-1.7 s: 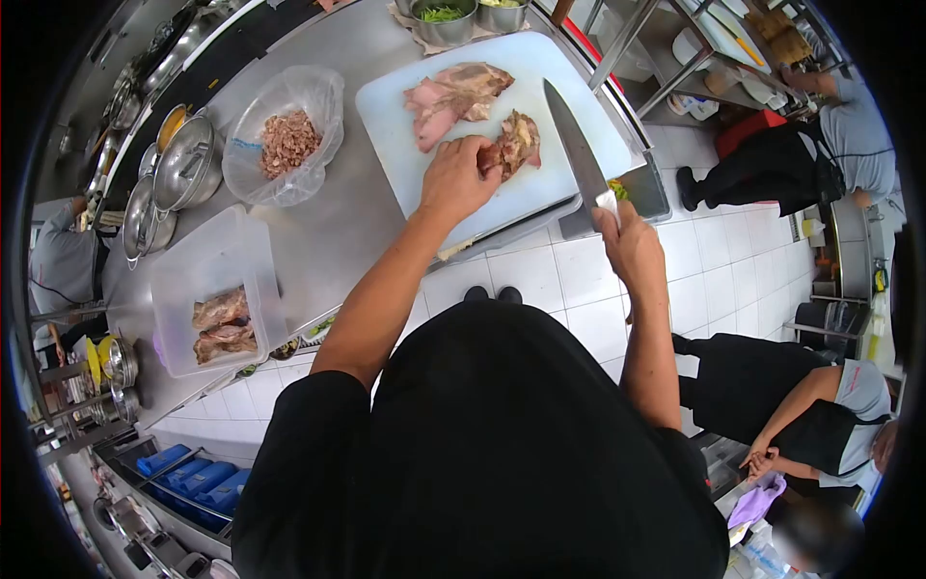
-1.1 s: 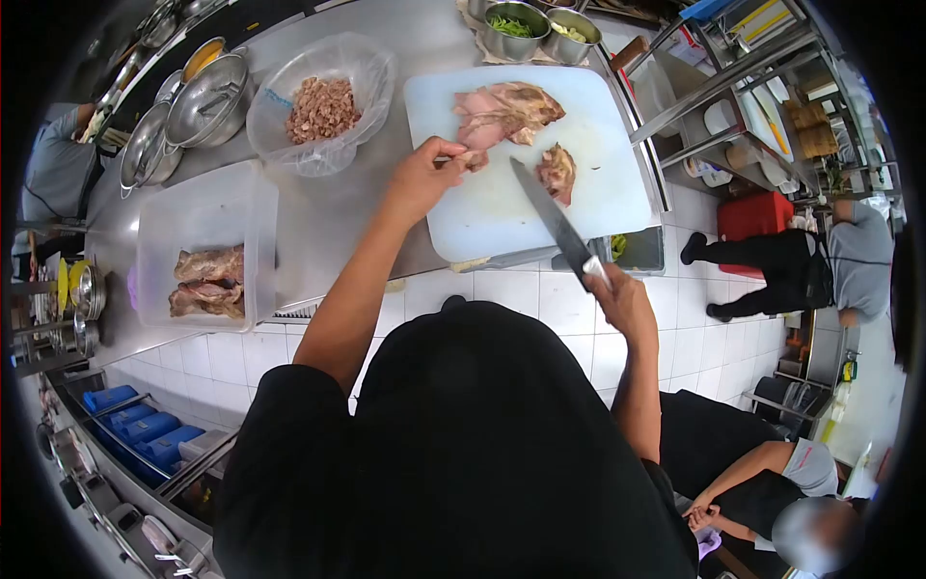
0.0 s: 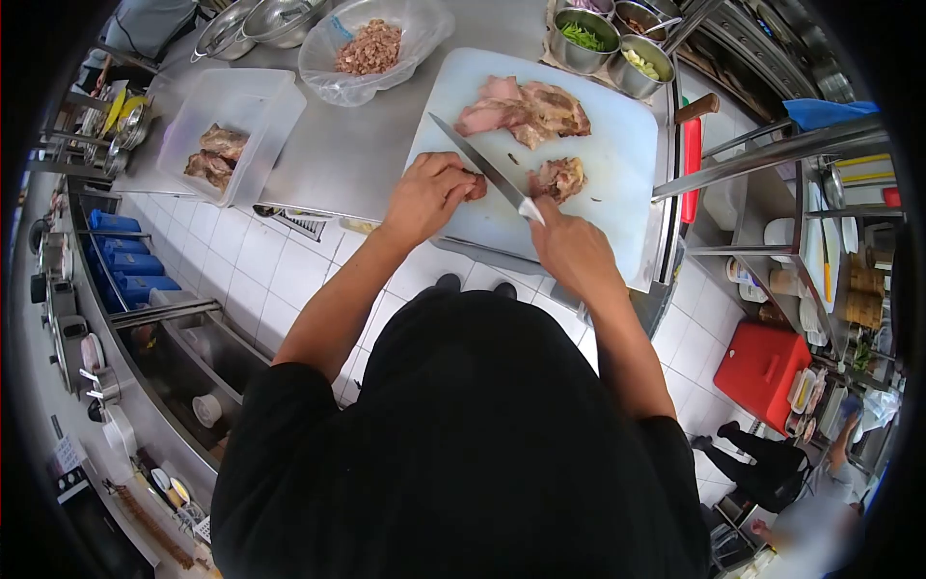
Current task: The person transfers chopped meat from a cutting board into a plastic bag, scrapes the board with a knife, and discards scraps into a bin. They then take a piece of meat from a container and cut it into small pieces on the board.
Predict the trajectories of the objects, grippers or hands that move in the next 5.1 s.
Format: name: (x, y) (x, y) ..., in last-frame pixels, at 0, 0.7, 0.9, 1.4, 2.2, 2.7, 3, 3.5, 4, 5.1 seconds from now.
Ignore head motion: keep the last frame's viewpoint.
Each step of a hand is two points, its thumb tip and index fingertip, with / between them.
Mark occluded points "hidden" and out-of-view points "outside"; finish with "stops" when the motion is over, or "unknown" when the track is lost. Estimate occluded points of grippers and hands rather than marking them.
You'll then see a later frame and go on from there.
large chef's knife with yellow handle: (501, 182) (463, 154) (481, 174) (470, 167) (465, 164) (463, 162) (463, 171) (461, 169) (455, 171) (522, 172)
left hand: (467, 186)/(468, 182) (460, 184)/(460, 181) (462, 184)/(463, 178) (460, 187)/(461, 179) (455, 187)/(458, 182) (455, 183)/(456, 180) (452, 189)/(453, 184) (446, 182)/(446, 179) (440, 181)/(442, 179) (446, 176)/(479, 163)
right hand: (533, 228)/(544, 212) (489, 190)/(503, 182) (505, 217)/(523, 212) (496, 214)/(512, 210) (488, 209)/(504, 202) (490, 200)/(503, 192) (481, 215)/(497, 208) (485, 212)/(502, 203) (479, 213)/(494, 202) (537, 229)/(555, 225)

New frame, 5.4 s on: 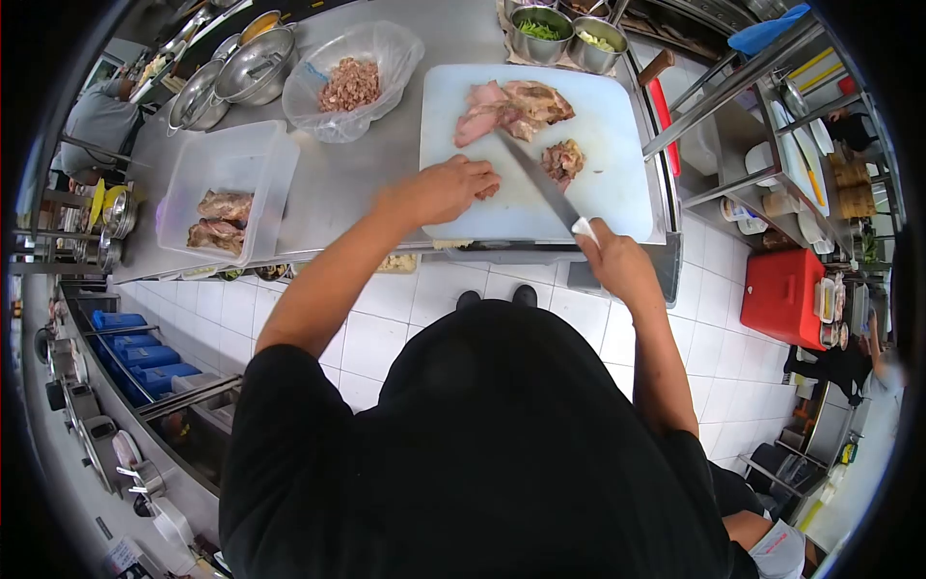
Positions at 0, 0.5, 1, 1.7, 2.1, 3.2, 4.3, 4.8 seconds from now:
large chef's knife with yellow handle: (554, 195) (526, 165) (499, 162) (488, 165) (485, 169) (468, 174) (536, 228) (464, 193)
small reddish piece of meat: (486, 187) (496, 179) (500, 179) (494, 177) (493, 174) (489, 175) (505, 183) hidden
left hand: (466, 200)/(493, 188) (495, 195)/(490, 166) (498, 191)/(499, 176) (488, 195)/(486, 178) (482, 193)/(479, 179) (433, 184)/(428, 171) (524, 181)/(507, 146) (451, 123)/(453, 96)
right hand: (583, 238)/(595, 233) (562, 201)/(569, 189) (532, 201)/(539, 192) (518, 206)/(532, 198) (511, 211)/(526, 204) (494, 222)/(509, 209) (552, 261)/(550, 280) (472, 211)/(487, 231)

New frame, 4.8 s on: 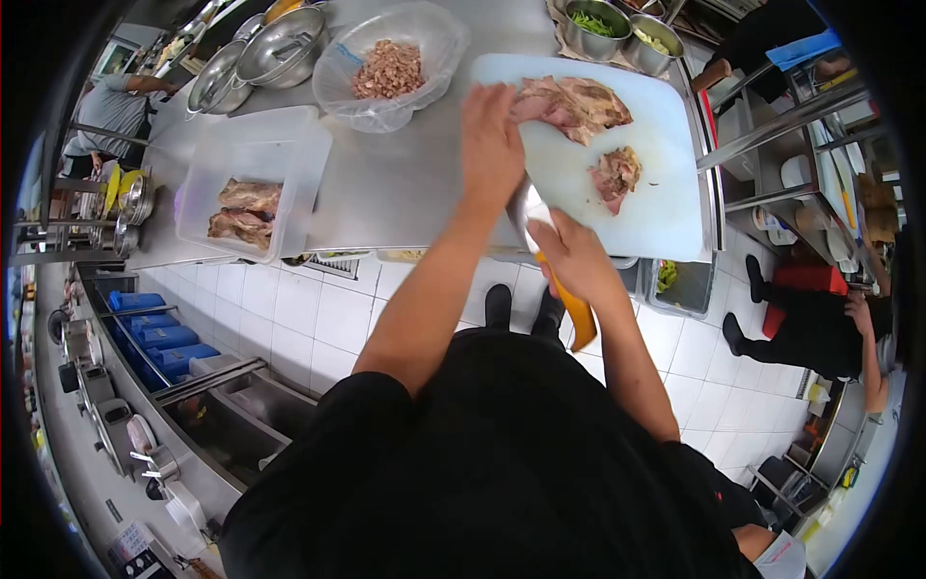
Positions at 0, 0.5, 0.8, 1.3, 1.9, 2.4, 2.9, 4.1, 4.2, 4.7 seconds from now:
large chef's knife with yellow handle: (522, 203) (530, 130) (559, 183) (513, 206) (516, 212) (511, 219) (587, 184) (684, 223) stops
left hand: (508, 122)/(512, 92) (394, 23)/(363, 18) (457, 80)/(344, 34) (434, 107)/(289, 66) (426, 108)/(286, 69) (420, 129)/(312, 80) (407, 201)/(405, 197) (595, 147)/(589, 133) (591, 155)/(585, 141) (552, 122)/(550, 86)
right hand: (532, 224)/(543, 244) (561, 182)/(570, 198) (598, 260)/(605, 271) (570, 281)/(588, 274) (570, 290)/(584, 275) (563, 286)/(579, 278) (618, 259)/(627, 261) (699, 268)/(704, 274) stops

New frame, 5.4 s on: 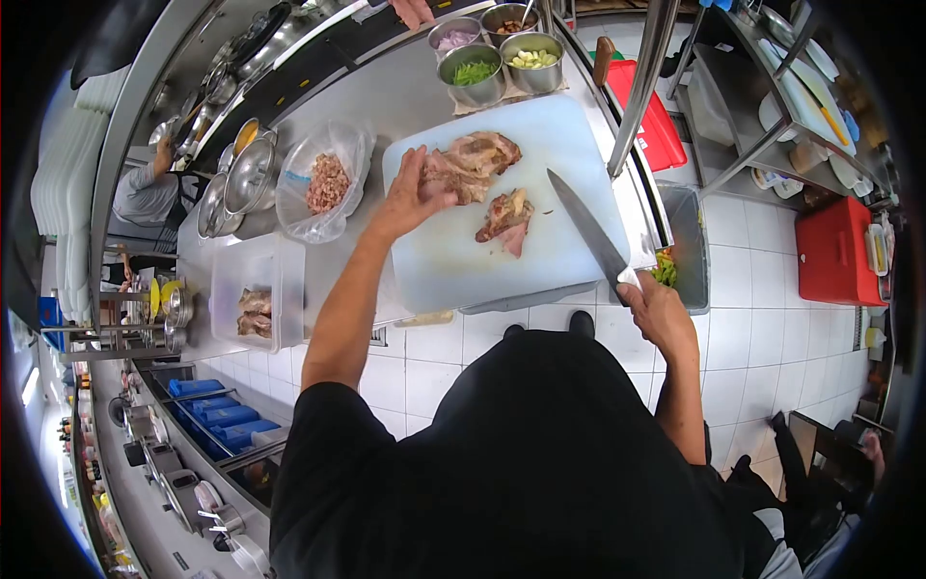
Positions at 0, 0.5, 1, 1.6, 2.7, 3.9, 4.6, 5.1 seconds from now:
large chef's knife with yellow handle: (598, 240) (608, 228) (589, 241) (576, 249) (503, 226) (462, 216) (472, 225) (464, 223)
medium browned chunk of meat: (506, 219) (506, 219) (502, 228) (490, 233) (494, 244) (490, 245) (481, 236) (479, 241)
large pink and brown slab of meat: (469, 165) (488, 159) (479, 160) stops
left hand: (445, 191)/(426, 151) (480, 161)/(453, 131) (483, 257)/(502, 225) (468, 243)/(473, 225) (478, 250)/(479, 238) (475, 243)/(471, 236) (474, 251)/(469, 244) (471, 253)/(467, 248)
right hand: (625, 284)/(640, 292) (635, 278)/(646, 283) (623, 283)/(639, 281) (618, 281)/(630, 271) (553, 247)/(558, 235) (497, 234)/(513, 221) (512, 257)/(524, 241) (500, 245)/(508, 227)

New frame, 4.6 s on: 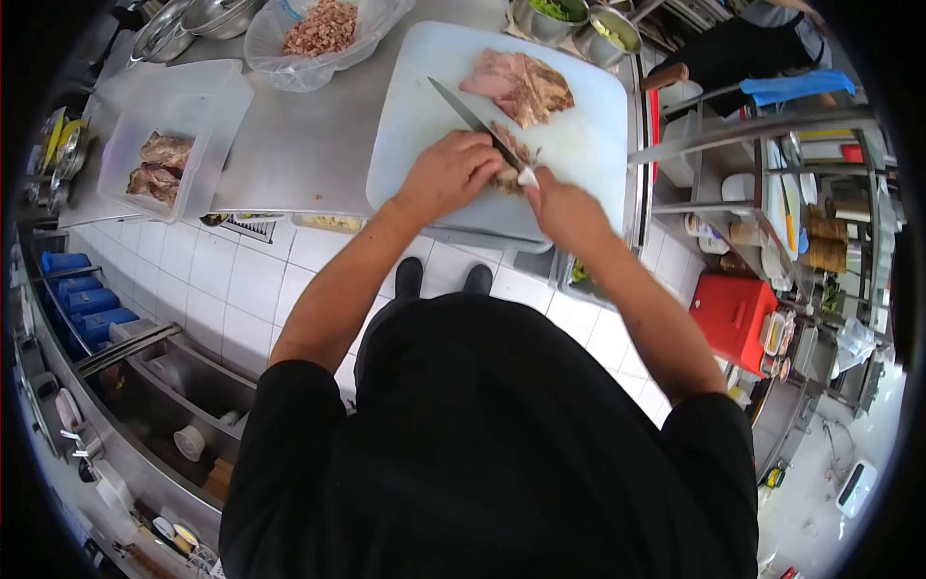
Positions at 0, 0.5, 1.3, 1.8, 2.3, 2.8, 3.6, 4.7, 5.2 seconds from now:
large chef's knife with yellow handle: (496, 143) (490, 136) (478, 140) (480, 138) (477, 157) (464, 140) (486, 129) (505, 144) (520, 153)
medium browned chunk of meat: (509, 159) (506, 163) (502, 154) (494, 156) (496, 155) (494, 151) stops
left hand: (491, 171)/(492, 161) (487, 171)/(487, 164) (475, 172)/(479, 164) (465, 167)/(469, 159) (463, 177)/(465, 168) (456, 180)/(460, 169) (425, 151)/(429, 138) (467, 111)/(504, 106) (433, 102)/(479, 102)
right hand: (529, 194)/(541, 184) (524, 177)/(533, 163) (511, 186)/(520, 169) (510, 182)/(525, 170) (507, 207)/(520, 193) (498, 181)/(511, 167) (507, 180)/(523, 166) (538, 228)/(563, 188) (554, 230)/(566, 201)

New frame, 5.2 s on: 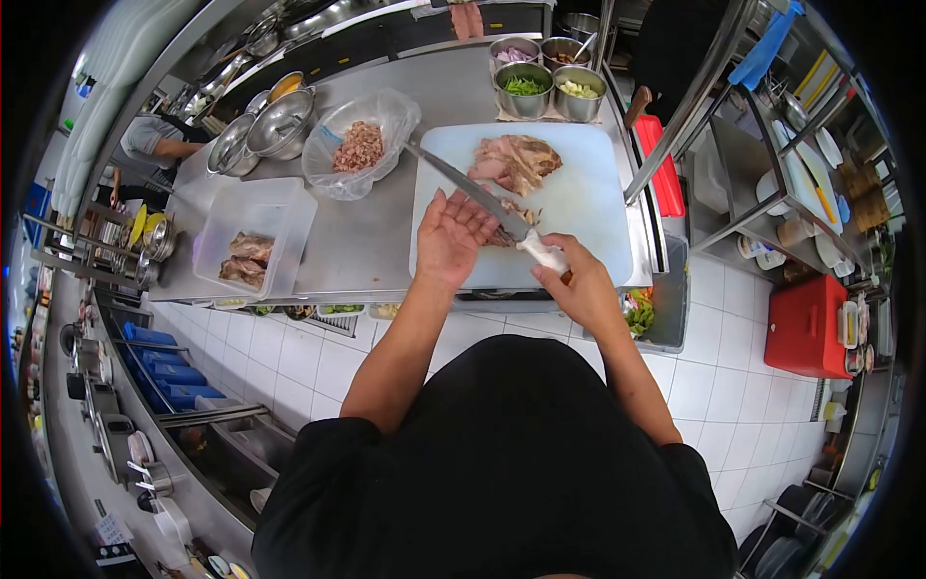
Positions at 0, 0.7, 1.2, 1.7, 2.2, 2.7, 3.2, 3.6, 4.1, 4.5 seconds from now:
large chef's knife with yellow handle: (499, 213) (604, 203) (562, 209) (529, 196) (544, 203) (534, 203) (531, 201) (529, 203) (512, 198) (504, 194)
medium browned chunk of meat: (506, 221) (524, 232) (497, 241) (498, 223) (489, 223) (473, 230) (502, 218) stops
left hand: (434, 192)/(471, 184) (554, 236)/(559, 220) (497, 264)/(507, 224) (508, 236)/(497, 201) (478, 192)/(468, 183) (543, 238)/(508, 186) (518, 235)/(490, 191) (494, 224)/(482, 203) (502, 213)/(500, 202) (500, 216)/(497, 206)
right hand: (541, 266)/(549, 241) (615, 255)/(619, 254) (598, 250)/(603, 241) (565, 221)/(571, 217) (578, 237)/(587, 229) (566, 231)/(577, 226) (564, 233)/(575, 227) (563, 236)/(572, 225) (548, 225)/(555, 218) (533, 218)/(545, 211)

